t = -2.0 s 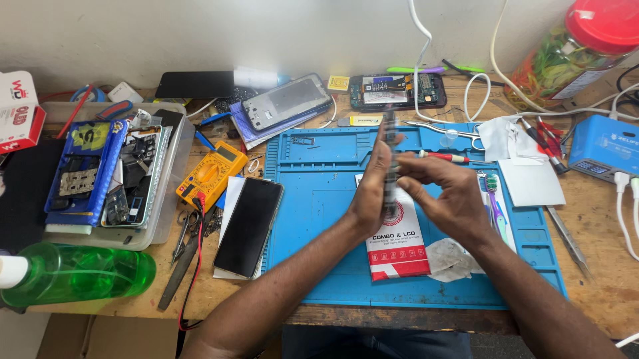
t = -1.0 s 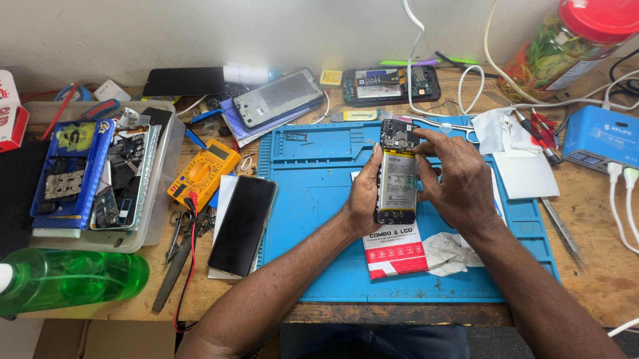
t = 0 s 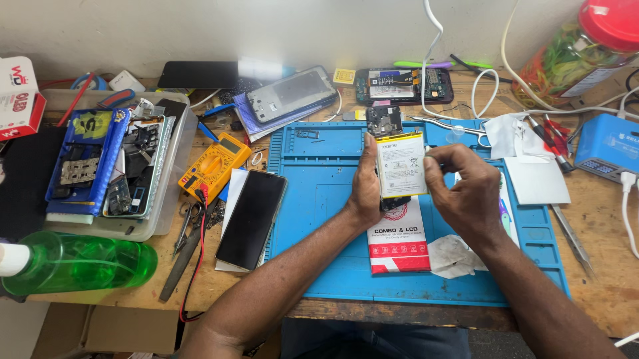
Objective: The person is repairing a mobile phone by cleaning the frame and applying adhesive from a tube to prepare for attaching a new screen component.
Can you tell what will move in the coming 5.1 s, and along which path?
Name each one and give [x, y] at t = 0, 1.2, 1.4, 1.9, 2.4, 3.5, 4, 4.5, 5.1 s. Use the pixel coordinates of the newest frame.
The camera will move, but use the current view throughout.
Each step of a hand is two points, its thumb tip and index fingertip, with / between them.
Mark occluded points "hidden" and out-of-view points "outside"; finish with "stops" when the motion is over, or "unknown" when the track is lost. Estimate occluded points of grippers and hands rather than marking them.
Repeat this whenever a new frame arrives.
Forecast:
phone frame with silver inner plate: [386, 150] [411, 175] [411, 175] [409, 176] [401, 167] [370, 140] [397, 115] [521, 74] [475, 71]
replacement screen with flex cable: hidden hidden hidden hidden hidden hidden [367, 144] [377, 149] [332, 105]
yellow-edged phone battery: [401, 165] [537, 157] stops
left hand: [367, 141]/[411, 144] [384, 145]/[428, 150] [390, 144]/[431, 155] [387, 145]/[428, 154] [368, 138]/[421, 141] [326, 132]/[371, 110] [329, 131]/[375, 114] [358, 125]/[383, 110] [321, 71]/[329, 64]
right hand: [429, 162]/[432, 163] [425, 159]/[426, 137] [426, 158]/[422, 138] [428, 166]/[417, 138] [427, 164]/[436, 148] [380, 190]/[401, 149] [403, 174]/[424, 132] [515, 154]/[500, 111] [516, 122]/[460, 107]

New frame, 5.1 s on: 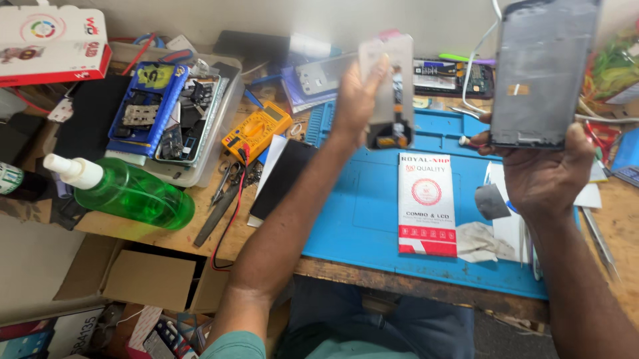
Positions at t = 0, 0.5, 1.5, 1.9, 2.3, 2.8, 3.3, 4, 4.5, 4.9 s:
phone frame with silver inner plate: [544, 72] [458, 192] [415, 203] stops
replacement screen with flex cable: [387, 92] [304, 42] [306, 57] [400, 114] [453, 141] [437, 149] [364, 134] [389, 77] [407, 93] [422, 98]
yellow-edged phone battery: [597, 170] [597, 170] [597, 170] [613, 164] [604, 158] [587, 164] stops
white plastic pouch: hidden hidden hidden outside outside outside outside [419, 102] stops
left hand: [384, 57]/[391, 52] outside/[306, 2] [313, 13]/[314, 24] [427, 74]/[422, 84] [480, 99]/[474, 104] [439, 99]/[442, 99] [353, 90]/[358, 88] [371, 49]/[374, 46] [388, 76]/[374, 55] [408, 103]/[422, 89]
right hand: [581, 126]/[521, 107] [513, 214]/[483, 192] [463, 240]/[458, 232] [592, 192]/[637, 173] [621, 181]/[621, 177] outside unknown

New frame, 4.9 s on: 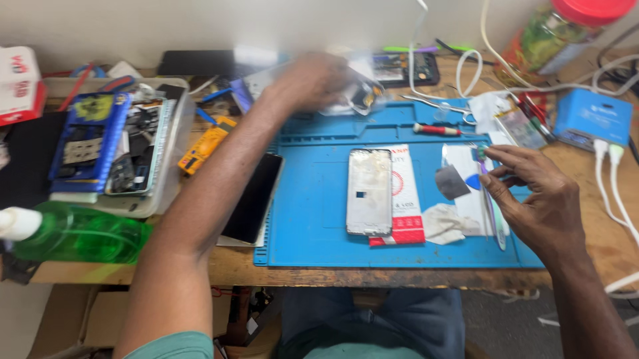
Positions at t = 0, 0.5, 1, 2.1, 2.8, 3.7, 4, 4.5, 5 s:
phone frame with silver inner plate: [369, 192] [369, 192] [370, 195] [373, 207] stops
replacement screen with flex cable: [354, 90] [318, 81] stops
red and white LCD box: [403, 195] [403, 195] [388, 172] [375, 205] stops
crumpled white wiping cloth: [448, 223] [448, 223] [448, 223] hidden [458, 224] [487, 191] stops
left hand: [342, 96]/[353, 80] [352, 139]/[360, 124] [344, 169]/[349, 148] [328, 237]/[332, 167] [327, 242]/[310, 171] [262, 177]/[259, 142] [148, 99]/[143, 100] [232, 107]/[228, 97] [187, 99]/[181, 96]
right hand: [486, 181]/[490, 154] [361, 253]/[383, 203] [364, 248]/[392, 187] [392, 245]/[398, 186] [467, 234]/[469, 214] [479, 219]/[471, 207] [476, 224]/[473, 213] [478, 221]/[477, 211] [479, 219]/[477, 208]

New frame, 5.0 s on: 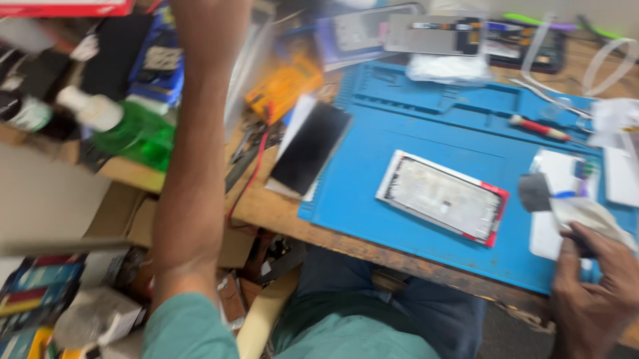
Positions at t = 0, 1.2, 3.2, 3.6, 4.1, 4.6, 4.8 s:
crumpled white wiping cloth: [589, 219] [582, 206] [612, 220] stops
yellow T7000 glue tube: hidden hidden [495, 99] [423, 300] [407, 298] [583, 252] outside
left hand: [296, 21]/[290, 16] [186, 35]/[188, 24] [525, 140]/[587, 80] [409, 280]/[447, 261] [404, 303]/[434, 279] [408, 275]/[420, 214] [417, 224]/[443, 169]
right hand: [569, 246]/[573, 234] [575, 245]/[578, 233] [549, 267]/[557, 249] [457, 275]/[461, 251] [431, 307]/[433, 279] [605, 271]/[615, 262] outside

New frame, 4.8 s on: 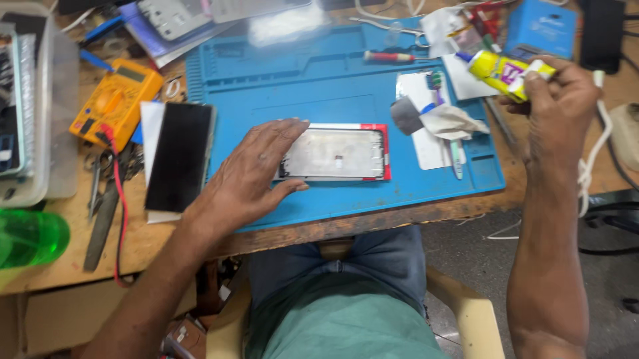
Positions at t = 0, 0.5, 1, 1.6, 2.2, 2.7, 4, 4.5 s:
metal tweezers: [446, 153] [444, 153] [441, 154] [401, 144] [394, 149] [398, 150] [381, 134] [380, 125]
left hand: [303, 188]/[301, 124] [310, 185]/[304, 117] [328, 172]/[345, 130] [325, 176]/[334, 138] [329, 178]/[323, 149] [332, 178]/[326, 141] [325, 180]/[329, 142] [327, 178]/[330, 143]
right hand: [523, 77]/[527, 61] [440, 153]/[438, 131] [450, 178]/[446, 154] [394, 154]/[401, 143] [381, 158]/[391, 151] [380, 157]/[389, 150] [356, 126]/[364, 123] [358, 127]/[366, 121]

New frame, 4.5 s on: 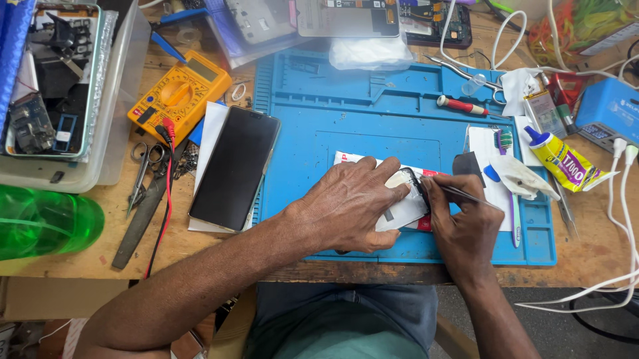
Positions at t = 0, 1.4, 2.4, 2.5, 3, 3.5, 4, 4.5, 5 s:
crumpled white wiping cloth: [521, 177] [521, 177] [416, 174] [418, 178] [412, 171] [547, 185] stops
metal tweezers: [464, 195] [470, 248] [470, 248] [470, 248] [470, 248] [470, 248] [467, 201] [538, 151] [477, 162]
right hand: [427, 183]/[436, 179] [564, 184]/[574, 178] [419, 175]/[435, 178] [422, 192]/[441, 196] [422, 180]/[427, 175] [566, 215]/[570, 209] [473, 228]/[476, 200] [519, 184]/[526, 158] [441, 180]/[460, 164]

